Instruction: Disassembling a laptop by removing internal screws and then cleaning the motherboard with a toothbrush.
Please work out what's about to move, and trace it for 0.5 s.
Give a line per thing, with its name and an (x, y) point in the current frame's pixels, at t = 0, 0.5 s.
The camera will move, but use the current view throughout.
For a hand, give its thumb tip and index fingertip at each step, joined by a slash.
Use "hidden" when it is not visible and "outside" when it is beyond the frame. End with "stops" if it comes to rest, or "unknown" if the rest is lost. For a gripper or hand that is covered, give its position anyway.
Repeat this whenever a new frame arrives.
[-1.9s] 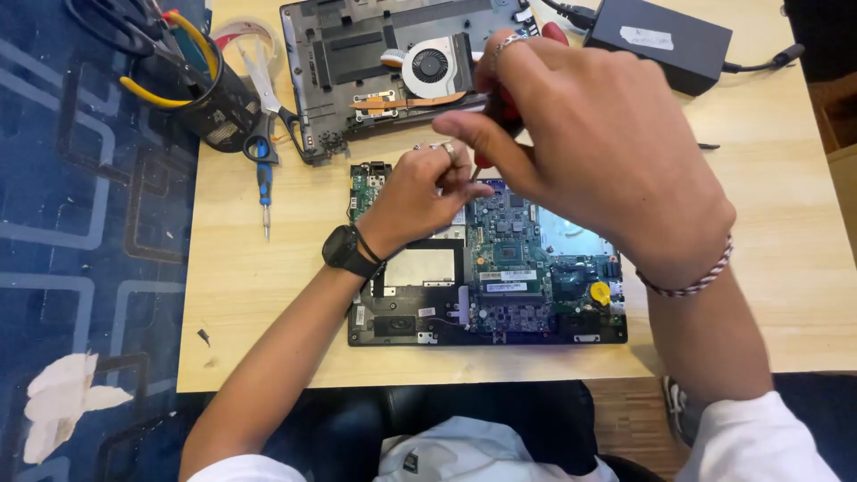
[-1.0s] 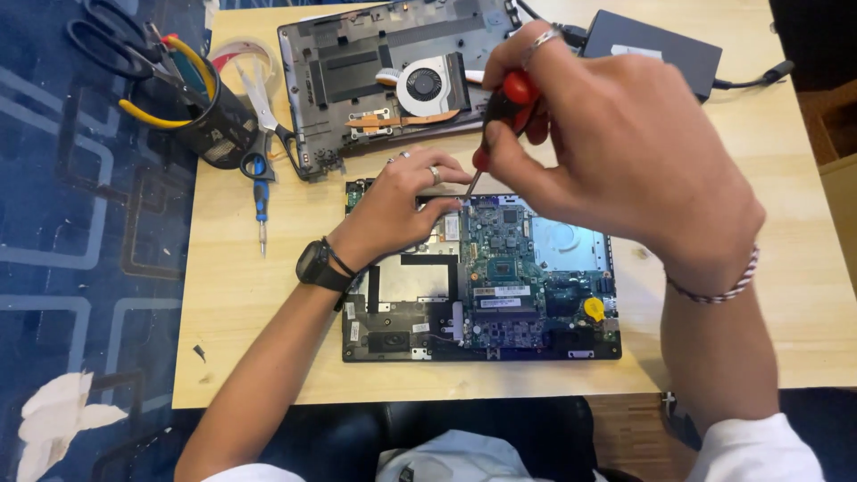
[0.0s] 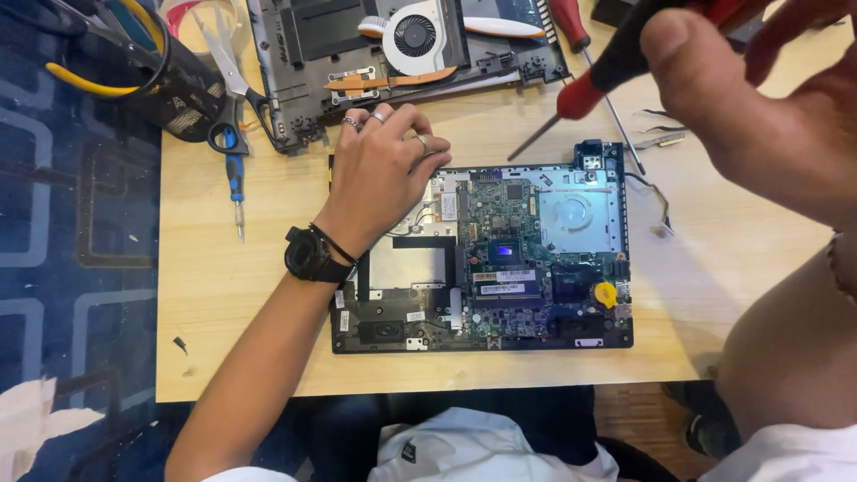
red and black screwdriver: (616, 75) (689, 99)

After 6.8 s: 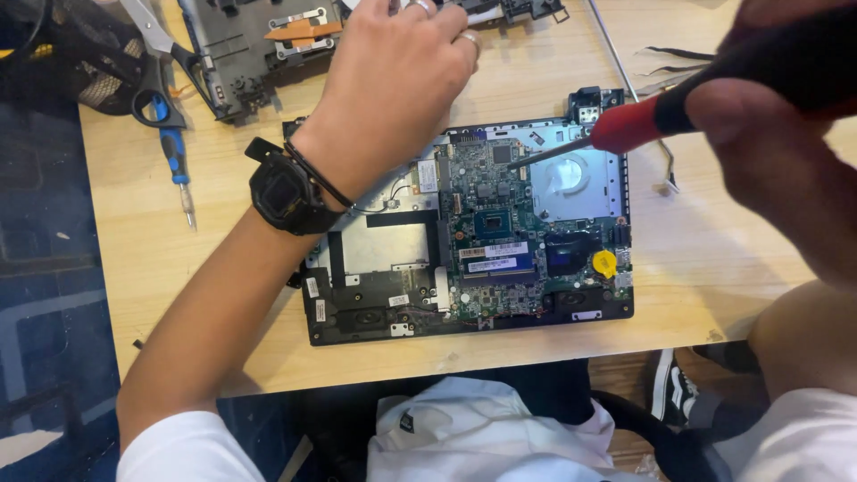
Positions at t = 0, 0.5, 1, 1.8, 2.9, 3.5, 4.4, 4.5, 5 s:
red and black screwdriver: hidden hidden (638, 105) (594, 139) hidden hidden (471, 316) (502, 272) (465, 304)
left hand: (450, 58)/(450, 74) (529, 165)/(548, 156) (521, 183)/(532, 160) (501, 233)/(505, 209) (455, 226)/(438, 232) (490, 263)/(482, 246) (492, 279)/(492, 256) (488, 257)/(491, 255) (474, 257)/(489, 260)

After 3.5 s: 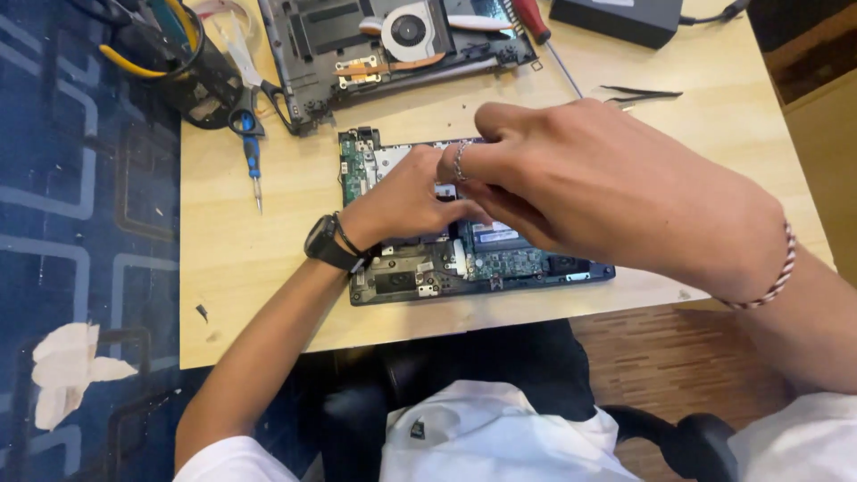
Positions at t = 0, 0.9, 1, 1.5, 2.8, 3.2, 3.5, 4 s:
red and black screwdriver: hidden (495, 194) (512, 174) (489, 200) (505, 168) (529, 169) (559, 139) (633, 61)
left hand: (498, 217)/(491, 207) (501, 222)/(500, 205) (497, 207)/(499, 208) (486, 215)/(498, 213) (494, 214)/(486, 207) (491, 214)/(502, 202) (469, 210)/(482, 183) (448, 150)/(443, 155)
right hand: (468, 189)/(501, 182) (495, 232)/(468, 179) (487, 211)/(504, 154) (506, 232)/(494, 179) (503, 191)/(490, 114) (500, 187)/(512, 124) (539, 160)/(540, 94) (672, 39)/(711, 59)

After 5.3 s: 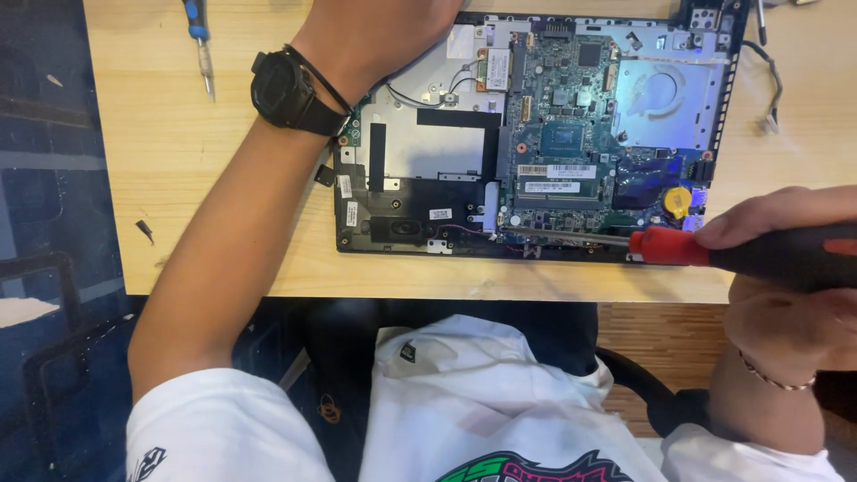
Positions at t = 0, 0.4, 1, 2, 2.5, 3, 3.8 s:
red and black screwdriver: (723, 250) (676, 275) hidden (616, 303) (593, 300) (573, 296) hidden
right hand: (846, 305)/(720, 248) (635, 314)/(686, 238) (473, 316)/(558, 278) (700, 355)/(528, 343) (615, 368)/(568, 326) (576, 303)/(608, 261) (595, 325)/(537, 319)

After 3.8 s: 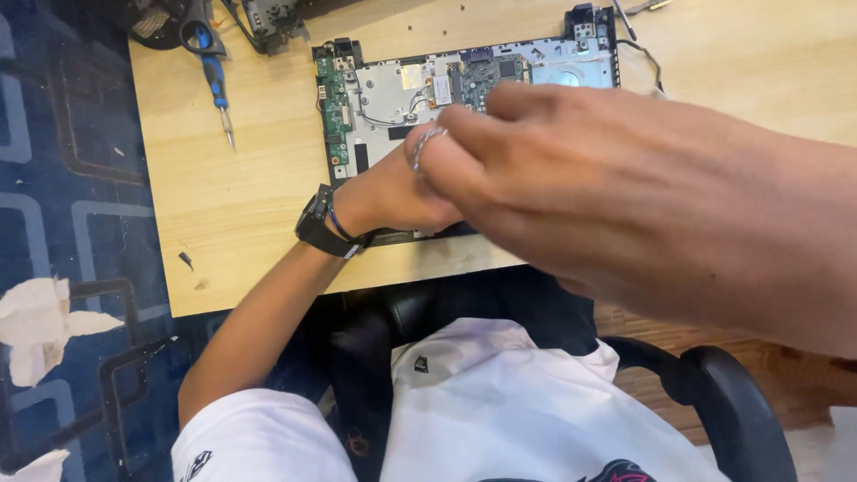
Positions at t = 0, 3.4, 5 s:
left hand: (464, 208)/(452, 175) (465, 216)/(455, 207) (446, 221)/(457, 207)

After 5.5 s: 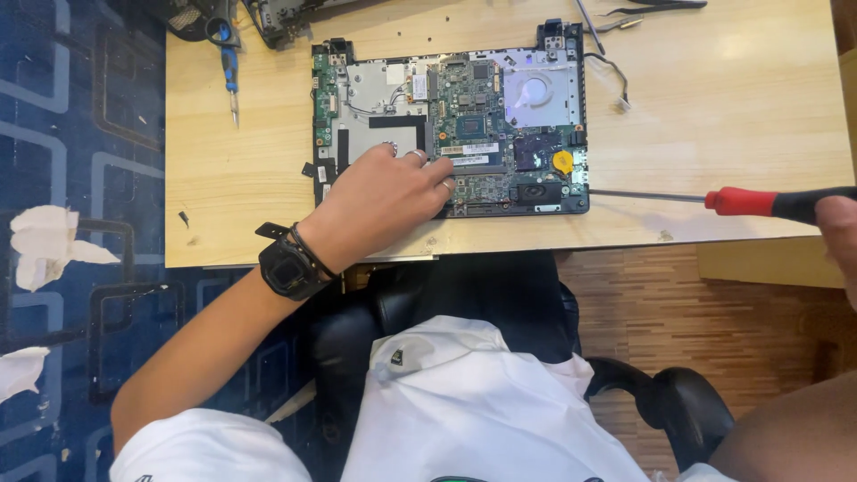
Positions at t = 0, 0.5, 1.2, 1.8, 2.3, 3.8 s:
red and black screwdriver: hidden hidden (766, 201) (768, 197) hidden (750, 135)
left hand: (422, 199)/(430, 195) (437, 194)/(422, 213) (442, 196)/(416, 206) (433, 166)/(428, 154) (429, 200)/(430, 182) (481, 74)/(472, 73)

